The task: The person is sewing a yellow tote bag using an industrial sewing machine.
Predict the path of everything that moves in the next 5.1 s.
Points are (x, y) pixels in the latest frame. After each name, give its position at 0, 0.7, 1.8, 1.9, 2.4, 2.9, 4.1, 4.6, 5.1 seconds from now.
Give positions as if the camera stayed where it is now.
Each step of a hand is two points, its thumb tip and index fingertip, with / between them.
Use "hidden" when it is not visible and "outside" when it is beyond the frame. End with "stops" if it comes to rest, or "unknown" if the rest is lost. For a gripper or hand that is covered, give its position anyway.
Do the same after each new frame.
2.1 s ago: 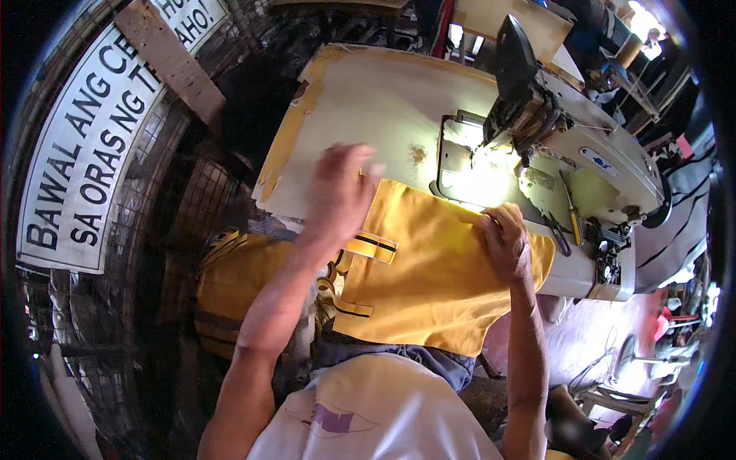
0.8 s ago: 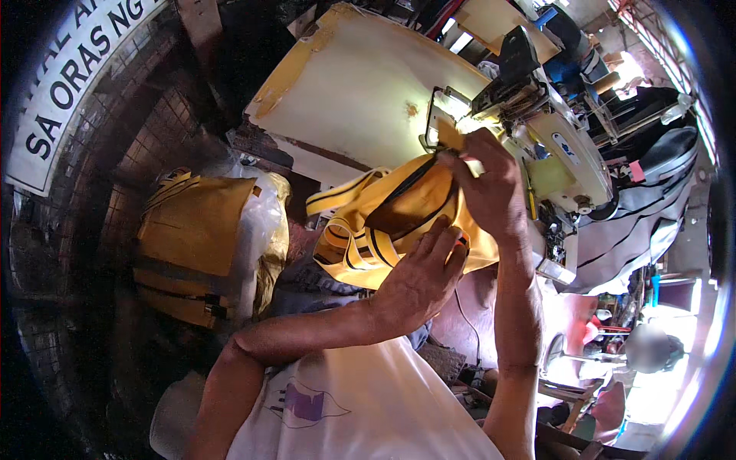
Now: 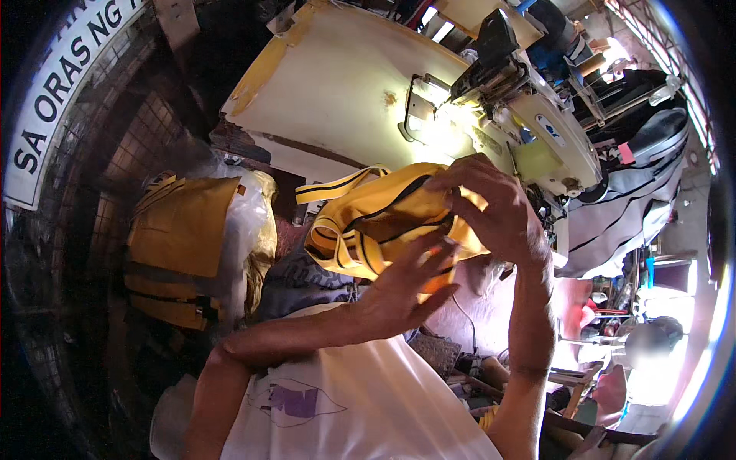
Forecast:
yellow tote bag: (391, 224) (402, 240) (428, 227) (442, 206) (427, 212) (428, 205) (400, 185) (387, 187) (387, 187)
left hand: (446, 288)/(456, 256) (398, 222)/(409, 227) (341, 255)/(345, 227) (301, 210)/(307, 179) (337, 235)/(356, 211) (396, 81)/(467, 59) (395, 149)/(402, 115) (423, 163)/(434, 149) (426, 162)/(434, 157)
right hand: (449, 191)/(439, 179) (416, 269)/(408, 246) (562, 171)/(562, 160) (626, 175)/(623, 159) (567, 239)/(560, 234) (561, 236)/(561, 225) (468, 185)/(490, 166) (424, 187)/(450, 162) (505, 196)/(515, 184)

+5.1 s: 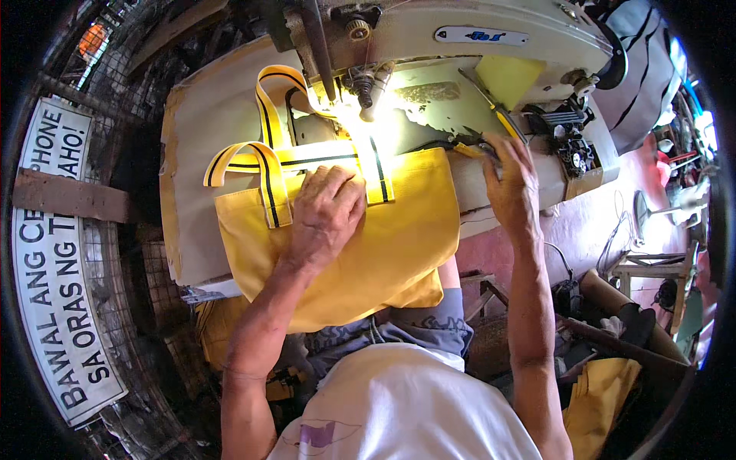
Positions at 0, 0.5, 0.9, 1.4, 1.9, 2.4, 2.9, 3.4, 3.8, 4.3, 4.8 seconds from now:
black thread snips: (488, 149) (437, 175) (391, 198) (374, 191) (408, 196) (410, 195) (306, 217) (290, 212) (368, 210) (355, 213) (314, 208)
left hand: (359, 191)/(361, 184) (356, 192)/(357, 183) (352, 193)/(356, 185) (354, 199)/(356, 187) (360, 276)/(345, 282) (266, 215)/(265, 197) (271, 222)/(267, 215) (272, 227)/(270, 218) (255, 270)/(255, 270) (291, 221)/(288, 214) (291, 223)/(285, 223)
right hand: (493, 153)/(497, 130) (450, 187)/(446, 160) (395, 210)/(402, 190) (382, 203)/(385, 188) (407, 204)/(410, 182) (411, 201)/(412, 178) (308, 228)/(304, 205) (303, 222)/(295, 204) (358, 222)/(355, 196) (352, 223)/(354, 198) (318, 219)/(317, 199)

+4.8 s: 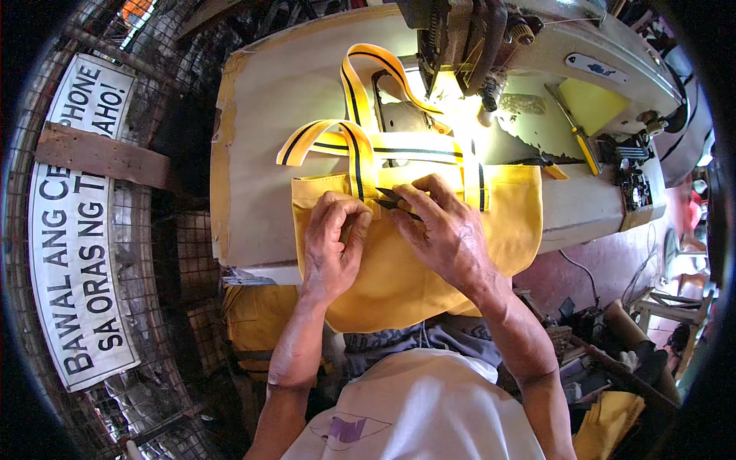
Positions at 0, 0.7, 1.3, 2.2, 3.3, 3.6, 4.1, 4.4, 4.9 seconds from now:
yellow tote bag: (414, 247) (414, 247) (374, 251) (287, 196) (365, 236) stops
black thread snips: (397, 202) (447, 225) (487, 219) (497, 193) (430, 191) (436, 193) (411, 182) (434, 188) (490, 209)
left hand: (368, 215)/(361, 214) (318, 221)/(319, 221) (318, 316)/(307, 295) (373, 271)/(383, 237) (392, 185)/(397, 165) (389, 181)/(391, 173) (386, 185)/(385, 175) (383, 188)/(383, 180) (410, 250)/(398, 230)
right hand: (400, 215)/(402, 194) (438, 241)/(438, 210) (479, 223)/(491, 198) (494, 197)/(494, 184) (428, 212)/(443, 180) (433, 209)/(444, 182) (424, 199)/(422, 184) (436, 197)/(437, 184) (478, 215)/(488, 195)

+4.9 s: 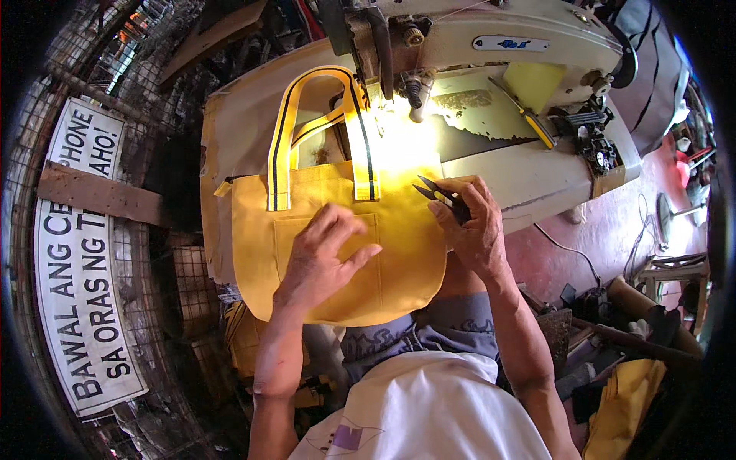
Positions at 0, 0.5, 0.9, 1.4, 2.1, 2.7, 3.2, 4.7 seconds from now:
black thread snips: (446, 199) (408, 230) (388, 223) (408, 228) (320, 209) (313, 216) (480, 181) (322, 246)
left hand: (377, 247)/(363, 230) (358, 216)/(359, 214) (361, 227)/(363, 230) (321, 233)/(319, 216) (273, 189)/(275, 184) (250, 188)/(253, 186) (240, 186)/(248, 182) (248, 193)/(257, 201)
right hand: (436, 206)/(442, 186) (409, 241)/(413, 216) (394, 237)/(397, 216) (401, 242)/(407, 217) (326, 220)/(326, 200) (314, 225)/(308, 208) (476, 181)/(482, 165) (330, 253)/(322, 236)

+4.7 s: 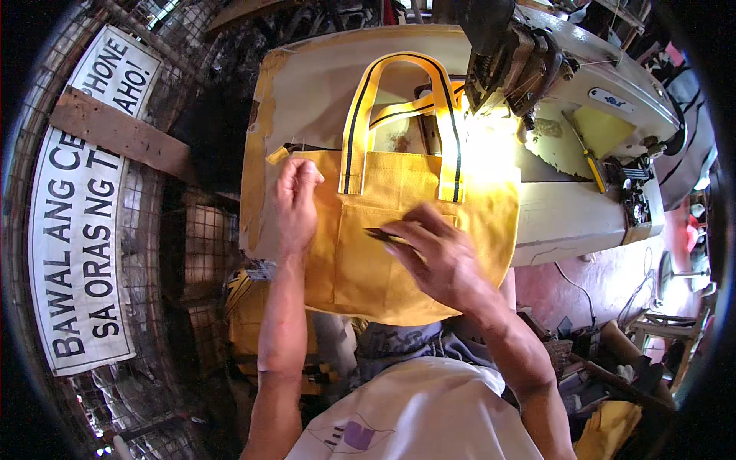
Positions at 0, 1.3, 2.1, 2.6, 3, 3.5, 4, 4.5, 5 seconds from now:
black thread snips: (389, 238) (574, 200) (575, 201) (574, 201) (575, 203) (577, 203) (430, 195) (369, 179) (588, 210)
left hand: (311, 162)/(316, 173) (351, 175)/(354, 166) (343, 172)/(343, 162) (321, 168)/(318, 162) (354, 175)/(355, 166) (334, 174)/(340, 146) (348, 179)/(348, 172) (343, 191)/(348, 179) (198, 196)/(199, 193)
right hand: (395, 247)/(391, 228) (572, 198)/(581, 187) (572, 201)/(582, 189) (572, 202)/(581, 189) (571, 202)/(581, 190) (573, 203)/(584, 191) (429, 210)/(431, 181) (376, 189)/(376, 172) (586, 212)/(590, 199)

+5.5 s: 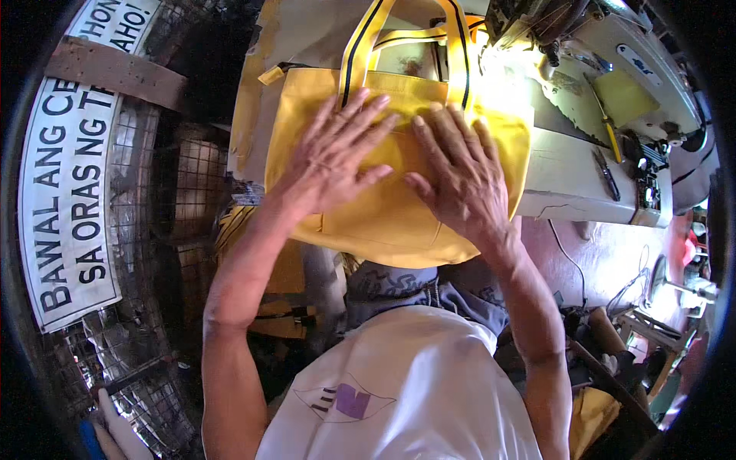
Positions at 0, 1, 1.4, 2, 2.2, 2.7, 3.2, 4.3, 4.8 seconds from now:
yellow tote bag: (397, 167) (357, 158) (364, 154) (361, 156) (361, 156) (362, 156) (365, 147) (367, 131) (361, 140)
left hand: (388, 166)/(394, 115) (273, 225)/(265, 209) (300, 208)/(300, 195) (284, 208)/(284, 207) (247, 222)/(250, 227) (328, 153)/(307, 113) (339, 56)/(327, 37) outside outside
right hand: (412, 178)/(423, 122) (430, 245)/(429, 215) (483, 265)/(482, 259) (595, 156)/(597, 143) (595, 155)/(597, 143) (481, 146)/(530, 88) (411, 145)/(433, 96) (411, 154)/(434, 101) (410, 154)/(435, 102)

